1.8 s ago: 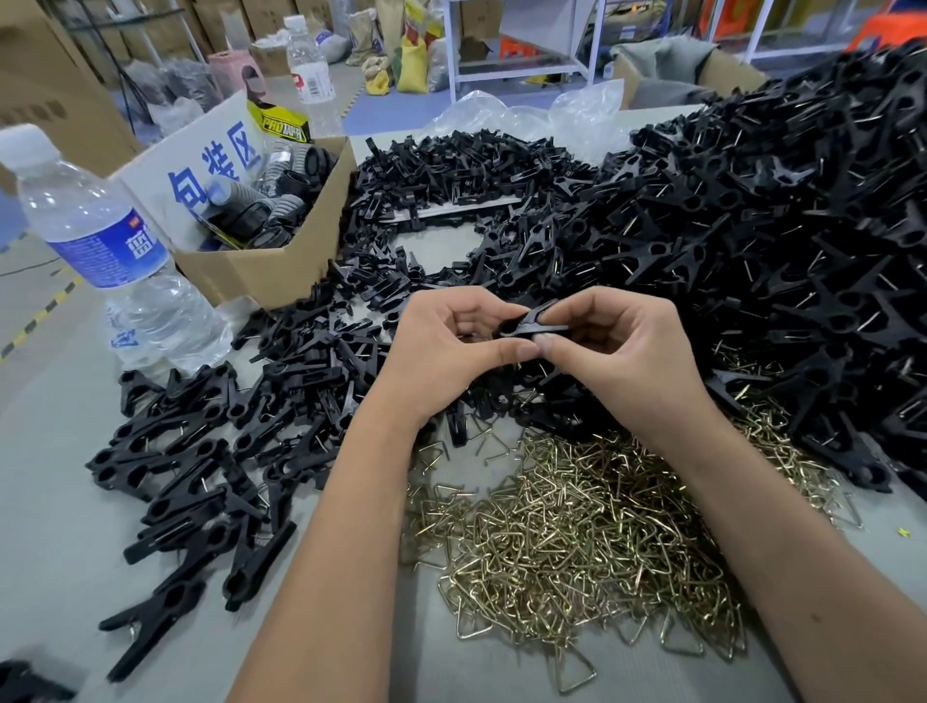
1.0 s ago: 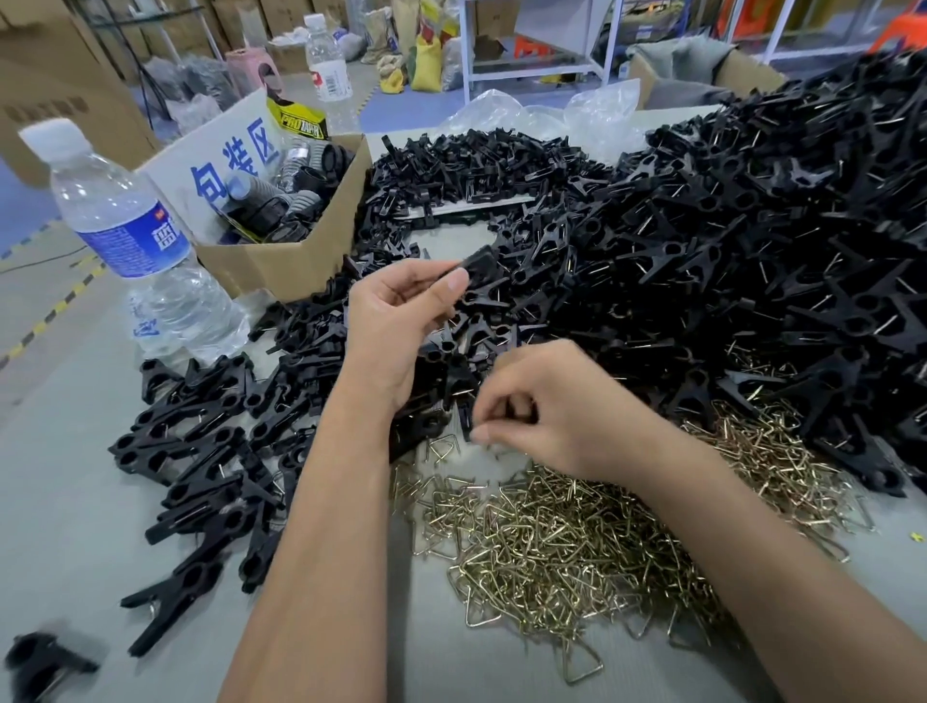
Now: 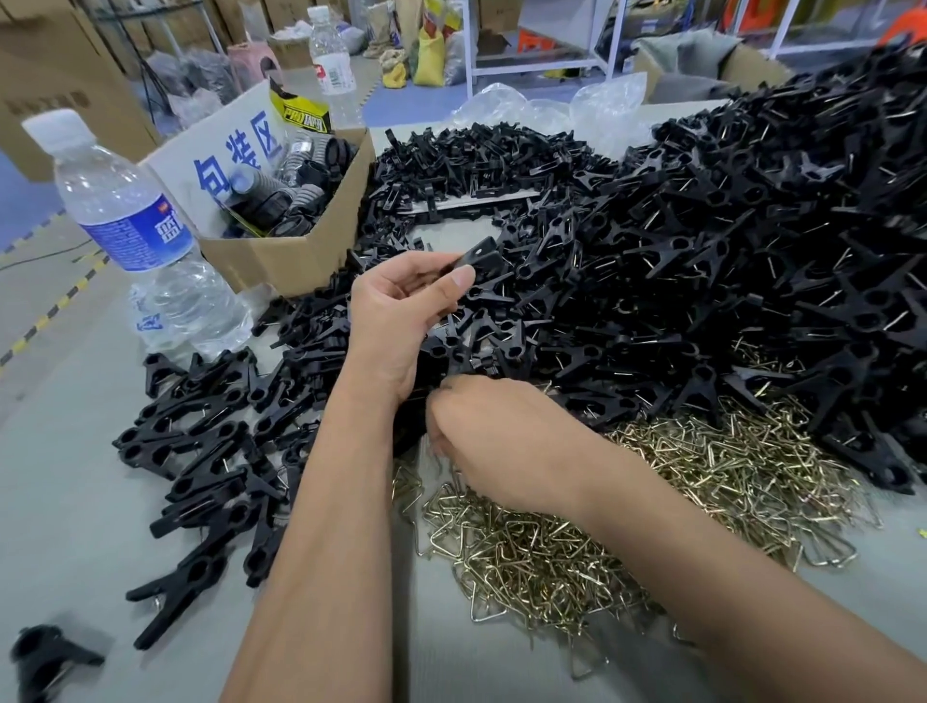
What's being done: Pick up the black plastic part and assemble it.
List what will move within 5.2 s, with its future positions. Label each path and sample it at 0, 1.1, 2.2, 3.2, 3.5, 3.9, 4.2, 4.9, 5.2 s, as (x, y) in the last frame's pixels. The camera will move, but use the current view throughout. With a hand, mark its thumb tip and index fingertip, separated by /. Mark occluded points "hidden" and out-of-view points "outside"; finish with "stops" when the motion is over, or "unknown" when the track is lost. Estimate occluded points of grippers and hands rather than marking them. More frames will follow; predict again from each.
black plastic clamp: (479, 262) (536, 309) (553, 310) hidden hidden hidden hidden hidden hidden
black plastic clamp half: hidden hidden hidden hidden hidden hidden hidden (477, 267) (505, 314)
black plastic clamp half: hidden hidden hidden hidden hidden hidden hidden (525, 273) (537, 335)
left hand: (469, 279)/(464, 262) (531, 335)/(526, 298) (536, 334)/(526, 303) (436, 217)/(449, 204) (441, 202)/(423, 172) (438, 205)/(433, 190) (449, 213)/(449, 214) (479, 267)/(494, 261) (502, 310)/(511, 301)
right hand: (446, 432)/(440, 432) (555, 304)/(559, 311) (578, 309)/(533, 284) (544, 141)/(548, 141) (487, 198)/(469, 170) (475, 210)/(458, 186) (455, 217)/(476, 221) (522, 285)/(521, 266) (538, 347)/(539, 327)

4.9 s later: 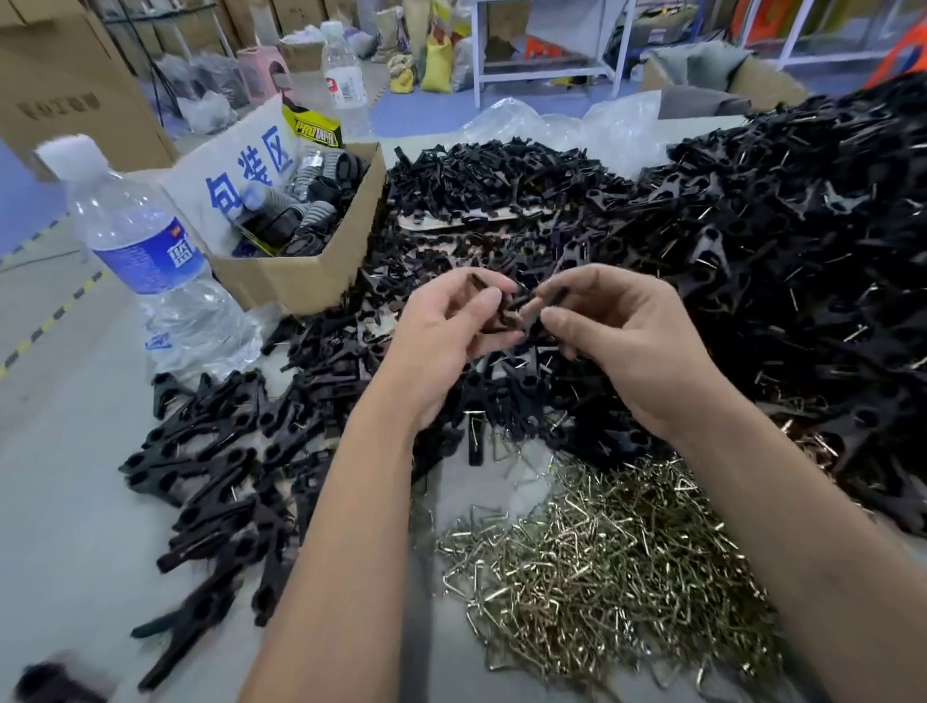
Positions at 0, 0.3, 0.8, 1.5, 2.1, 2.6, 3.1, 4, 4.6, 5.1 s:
black plastic clamp half: (492, 297) (520, 346) (529, 350) (535, 355) (544, 331) (492, 300) (490, 300) (509, 309) (541, 345) (549, 352)
black plastic clamp half: (543, 309) (554, 371) (554, 369) (553, 369) (548, 343) (501, 311) (499, 312) (516, 318) (545, 358) (552, 365)
brass wire spring: hidden hidden hidden hidden hidden hidden hidden (545, 357) (578, 340) (577, 352)
left hand: (494, 297)/(510, 292) (517, 341)/(526, 332) (524, 349)/(536, 343) (527, 350)/(540, 346) (532, 362)/(531, 321) (493, 322)/(480, 291) (490, 319)/(479, 292) (503, 334)/(494, 303) (533, 378)/(530, 336) (541, 382)/(530, 345)
right hand: (539, 320)/(539, 302) (554, 383)/(556, 363) (555, 382)/(556, 361) (555, 379)/(558, 361) (554, 356)/(573, 343) (519, 457)/(517, 460) (475, 516)/(463, 504) (550, 370)/(539, 340) (580, 335)/(582, 328) (575, 351)/(582, 358)

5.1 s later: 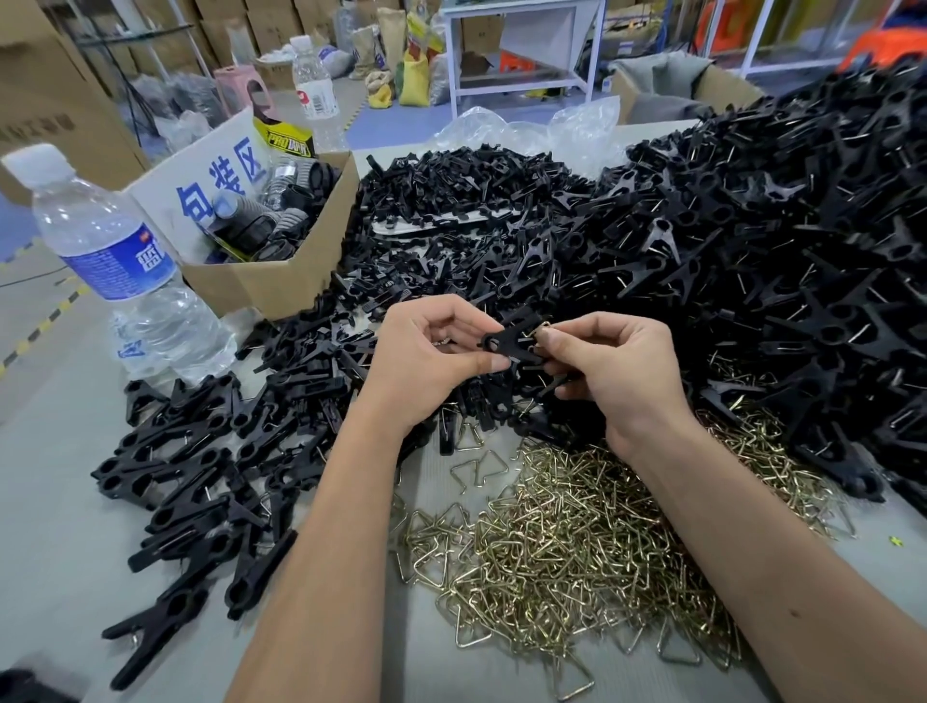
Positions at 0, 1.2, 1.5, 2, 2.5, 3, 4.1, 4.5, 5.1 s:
black plastic clamp half: (513, 338) (517, 341) (527, 348) (621, 186) hidden hidden hidden hidden hidden
black plastic clamp half: (516, 351) (523, 354) (529, 361) (611, 203) hidden hidden hidden hidden hidden
black plastic clamp half: hidden hidden hidden hidden hidden (415, 226) (548, 328) (547, 324) (532, 342)
black plastic clamp half: hidden hidden hidden hidden hidden hidden (498, 330) (511, 325) (519, 333)
left hand: (507, 368)/(495, 332) (511, 374)/(502, 323) (516, 379)/(471, 329) (464, 300)/(434, 302) (398, 285)/(402, 262) (386, 234)/(388, 233) (495, 342)/(494, 322) (492, 342)/(498, 329) (506, 344)/(510, 334)
right hand: (538, 337)/(543, 342) (534, 337)/(515, 329) (546, 344)/(508, 331) (614, 209)/(597, 188) (446, 251)/(412, 246) (433, 204)/(429, 209) (542, 328)/(543, 316) (542, 335)/(548, 320) (538, 346)/(541, 325)

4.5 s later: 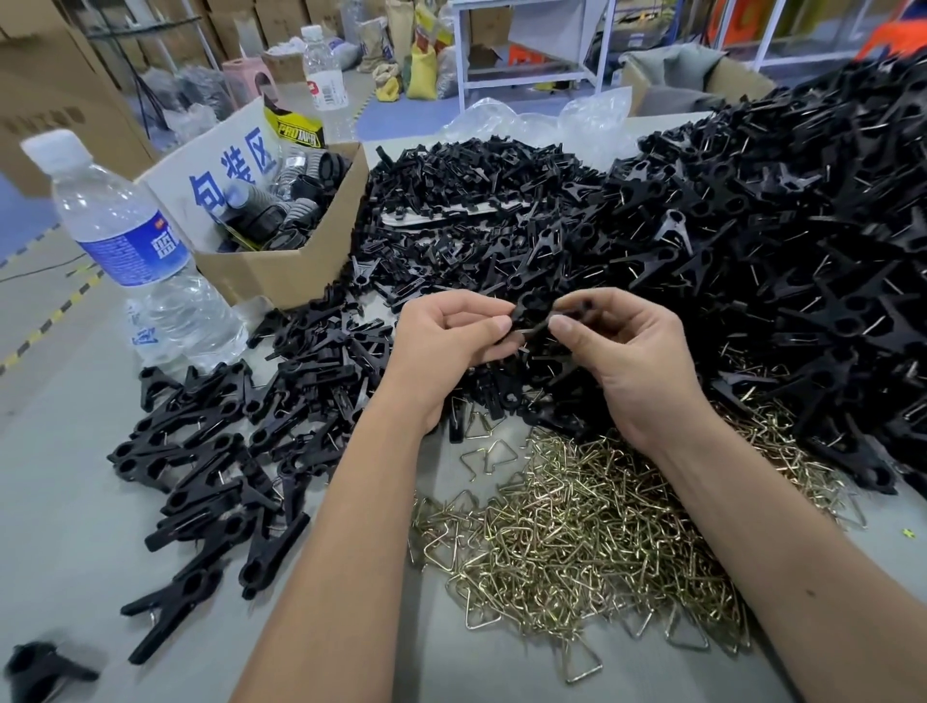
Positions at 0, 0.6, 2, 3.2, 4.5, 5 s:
black plastic clamp half: (558, 313) (542, 332) (491, 314) (527, 325) (546, 324) (617, 179)
black plastic clamp half: (521, 315) (529, 323) (482, 317) (523, 335) (546, 335) (612, 192)
left hand: (502, 331)/(508, 319) (516, 334)/(520, 324) (467, 294)/(464, 322) (508, 343)/(499, 318) (531, 336)/(481, 305) (479, 302)/(457, 306)
right hand: (553, 324)/(559, 309) (548, 335)/(551, 315) (518, 298)/(527, 294) (544, 323)/(553, 328) (575, 321)/(521, 310) (604, 191)/(600, 186)

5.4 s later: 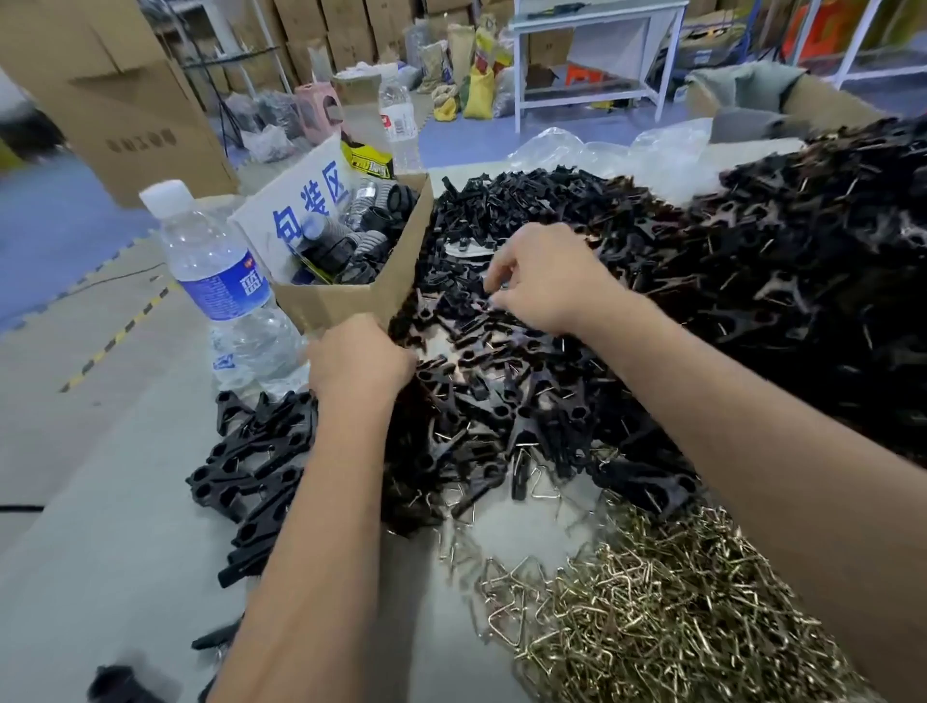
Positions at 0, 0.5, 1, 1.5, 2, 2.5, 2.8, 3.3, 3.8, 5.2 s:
black plastic clamp half: hidden hidden (512, 273) (595, 339) (534, 340) (513, 319) (530, 324) (581, 345) (607, 354) (587, 376)
black plastic clamp half: hidden hidden (468, 285) (540, 346) hidden hidden hidden hidden hidden hidden
black plastic clamp half: hidden hidden hidden hidden hidden (465, 309) (493, 308) (490, 300) (573, 358) (573, 369)
left hand: (405, 349)/(383, 337) (429, 335)/(417, 322) (461, 282)/(460, 268) (531, 333)/(535, 311) (475, 354)/(452, 337) (458, 314)/(462, 305) (502, 307)/(485, 304) (496, 315)/(482, 286) (565, 367)/(564, 333) (566, 366)/(569, 360)
right hand: (502, 293)/(495, 293) (476, 313)/(472, 310) (510, 280)/(502, 275) (618, 356)/(615, 350) (547, 339)/(547, 335) (521, 316)/(520, 308) (540, 319)/(542, 315) (587, 348)/(588, 340) (611, 358)/(612, 347) (595, 379)/(588, 367)

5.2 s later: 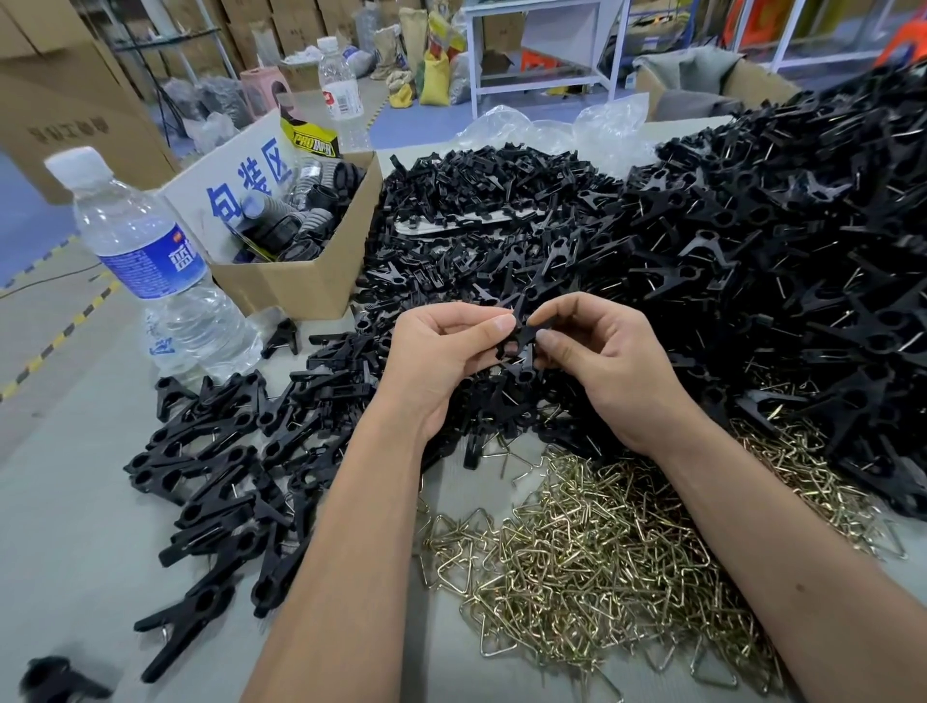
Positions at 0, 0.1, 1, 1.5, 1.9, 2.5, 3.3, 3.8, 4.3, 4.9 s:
black plastic clamp half: (530, 336) (531, 336) (531, 341) (530, 341) (531, 339) (522, 319) (466, 283) (518, 325) (532, 336) (552, 342)
black plastic clamp half: (517, 330) (518, 330) (516, 334) (517, 337) (518, 334) (516, 326) (470, 291) (518, 334) (529, 345) (554, 350)
brass wire spring: hidden hidden hidden hidden hidden hidden (475, 514) (543, 326) (546, 339) (565, 336)
left hand: (510, 328)/(512, 322) (511, 327)/(511, 321) (511, 328)/(512, 324) (514, 331)/(516, 327) (515, 329)/(516, 325) (513, 340)/(505, 306) (461, 299)/(450, 278) (510, 348)/(507, 310) (524, 360)/(523, 319) (534, 365)/(505, 330)
right hand: (538, 339)/(530, 327) (539, 338)/(531, 328) (540, 337)/(530, 330) (539, 339)/(530, 333) (541, 337)/(532, 331) (533, 329)/(553, 320) (464, 484)/(465, 495) (548, 325)/(558, 325) (543, 333)/(557, 336) (579, 330)/(539, 322)

